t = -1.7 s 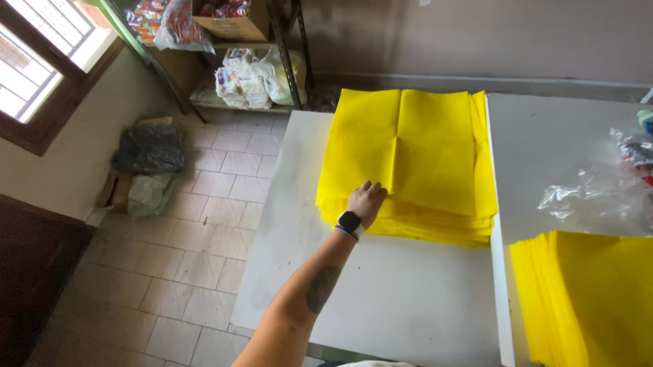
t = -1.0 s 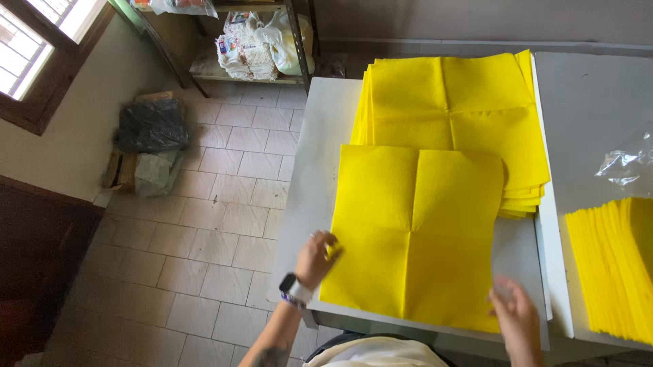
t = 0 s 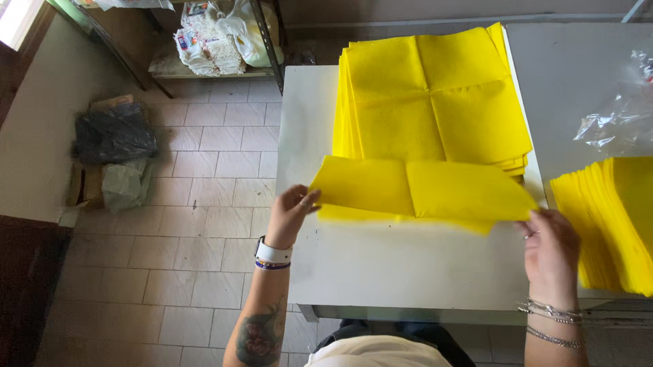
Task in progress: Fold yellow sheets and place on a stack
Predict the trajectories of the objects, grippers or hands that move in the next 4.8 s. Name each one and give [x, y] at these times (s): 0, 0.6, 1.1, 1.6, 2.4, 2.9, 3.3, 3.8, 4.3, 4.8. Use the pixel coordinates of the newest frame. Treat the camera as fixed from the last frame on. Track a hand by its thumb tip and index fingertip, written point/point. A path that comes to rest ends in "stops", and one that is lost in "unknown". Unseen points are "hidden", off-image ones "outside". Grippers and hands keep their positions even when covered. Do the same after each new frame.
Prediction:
yellow cloth sheet: [416, 192] [389, 235] [387, 237] [387, 236] [406, 238] [411, 242] [409, 245] [421, 251] [472, 278] outside
left hand: [319, 198]/[319, 202] [328, 272]/[327, 262] [361, 276]/[355, 247] [320, 259]/[304, 248] [367, 252]/[370, 246] [373, 269]/[376, 243] [378, 297]/[374, 241] [374, 281]/[386, 258] [432, 262]/[419, 250] [549, 263]/[539, 257]
right hand: [532, 218]/[533, 218] [470, 281]/[474, 267] [421, 297]/[420, 258] [464, 276]/[468, 263] [467, 257]/[432, 266] [436, 272]/[445, 275] [443, 271]/[455, 263] [456, 271]/[455, 249] [514, 300]/[530, 313] outside

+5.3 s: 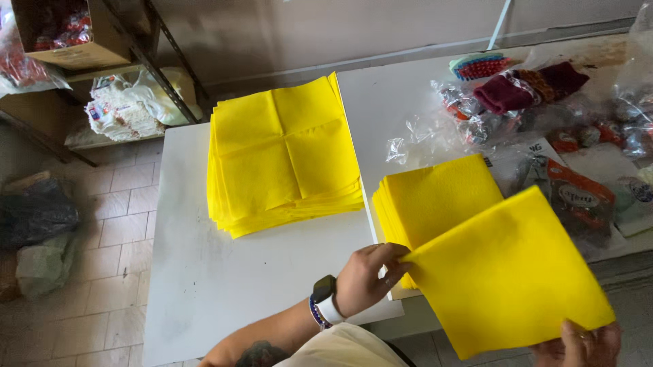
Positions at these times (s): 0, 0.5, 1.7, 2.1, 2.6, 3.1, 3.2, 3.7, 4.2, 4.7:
yellow cloth sheet: [507, 273] [511, 343] [410, 285] [403, 275] [455, 214] [453, 211] [453, 210] [451, 214] stops
left hand: [407, 271]/[406, 262] [417, 335]/[430, 330] [385, 232]/[398, 206] [365, 248]/[381, 210] [393, 176]/[406, 162] [396, 201]/[408, 163] [395, 204]/[408, 169] [393, 199]/[402, 174] [379, 173]/[401, 171] [392, 168]/[402, 173]
right hand: [551, 331]/[590, 310] [576, 364]/[582, 342] outside/[436, 356] [427, 332]/[414, 317] [484, 282]/[482, 272] [509, 257]/[524, 237] [497, 263]/[518, 241] [501, 266]/[523, 245] [533, 261]/[522, 238] [466, 277]/[490, 243]

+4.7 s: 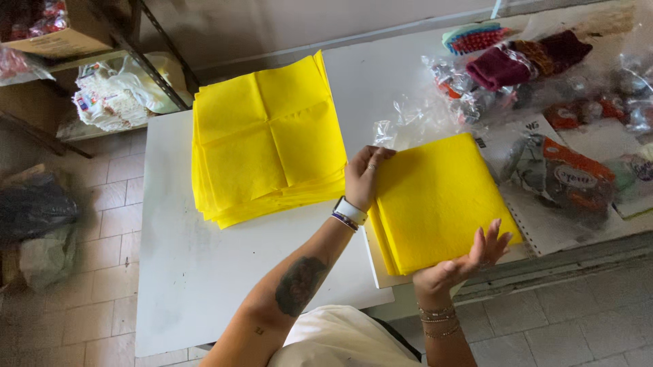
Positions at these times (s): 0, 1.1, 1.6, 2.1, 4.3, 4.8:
yellow cloth sheet: [439, 202] [451, 212] stops
left hand: [381, 154]/[391, 159] [282, 196]/[273, 179] [276, 196]/[272, 189] [255, 202]/[259, 202] unknown
right hand: [455, 270]/[481, 233] outside unknown

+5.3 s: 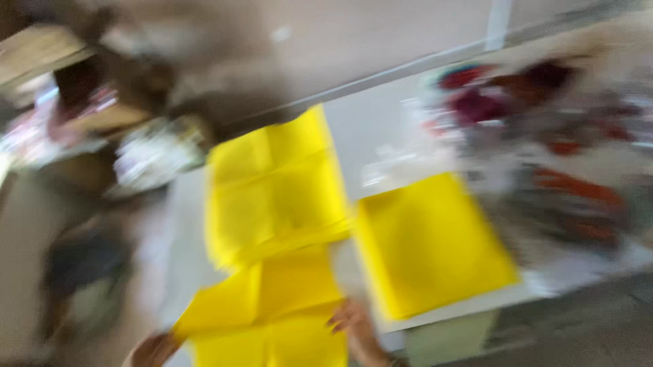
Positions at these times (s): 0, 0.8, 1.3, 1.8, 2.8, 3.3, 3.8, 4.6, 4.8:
yellow cloth sheet: [263, 321] [250, 303] [251, 311] [253, 308] [230, 320] [245, 317] [244, 317] [234, 317] [236, 317]
left hand: [150, 351]/[166, 329] [182, 366]/[174, 358] [266, 350]/[260, 322] [215, 357]/[211, 341] [187, 345]/[188, 320] [218, 343]/[219, 345] [217, 345]/[220, 347] [211, 331]/[206, 316] [230, 338]/[211, 317]
right hand: [346, 312]/[340, 299] [344, 330]/[344, 329] outside/[265, 334] [323, 348]/[318, 320] outside/[246, 360] [293, 311]/[294, 307] [292, 310]/[292, 309] outside [237, 348]/[223, 331]

